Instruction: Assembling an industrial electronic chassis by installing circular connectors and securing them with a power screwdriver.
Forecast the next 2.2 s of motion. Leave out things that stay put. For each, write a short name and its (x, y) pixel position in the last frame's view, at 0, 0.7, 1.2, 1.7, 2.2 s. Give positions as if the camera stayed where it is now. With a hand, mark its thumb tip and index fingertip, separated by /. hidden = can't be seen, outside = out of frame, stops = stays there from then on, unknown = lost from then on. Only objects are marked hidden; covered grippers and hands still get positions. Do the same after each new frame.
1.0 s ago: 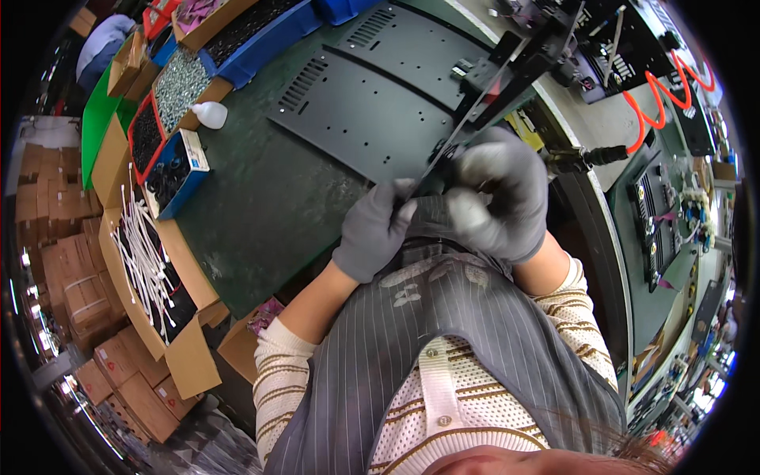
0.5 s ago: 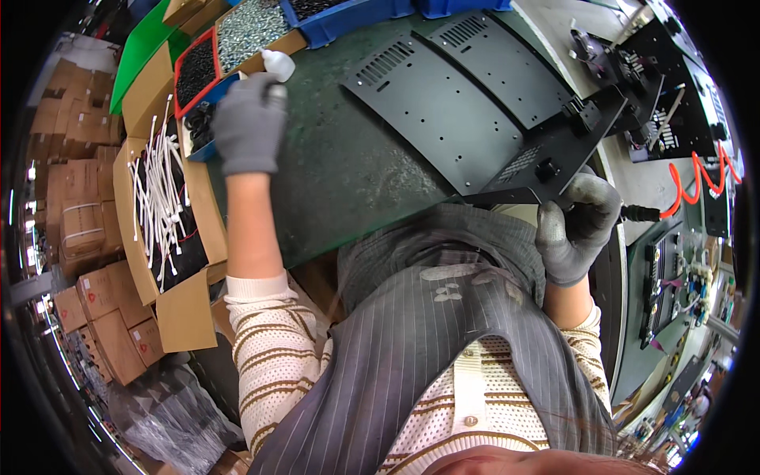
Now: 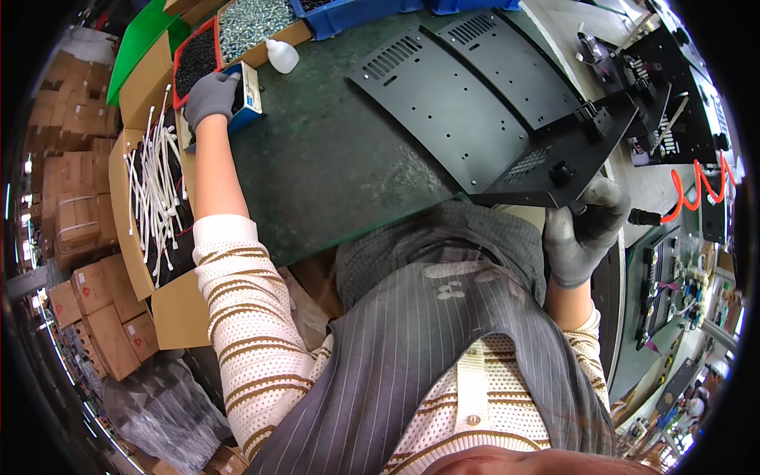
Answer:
black metal chassis panel: (564, 157) (568, 157) (580, 153) (583, 149) (584, 147)
black circular connector: (564, 176) (562, 190) stops
black connector ring nut: hidden (525, 128) (547, 171) stops
left hand: (234, 75)/(224, 77) (511, 119)/(512, 105) (533, 177)/(548, 153) (548, 169)/(562, 136) (538, 189)/(559, 152)
right hand: (549, 205)/(589, 188) (541, 206)/(584, 183) (539, 206)/(577, 174) (539, 204)/(569, 172) (549, 226)/(575, 181)

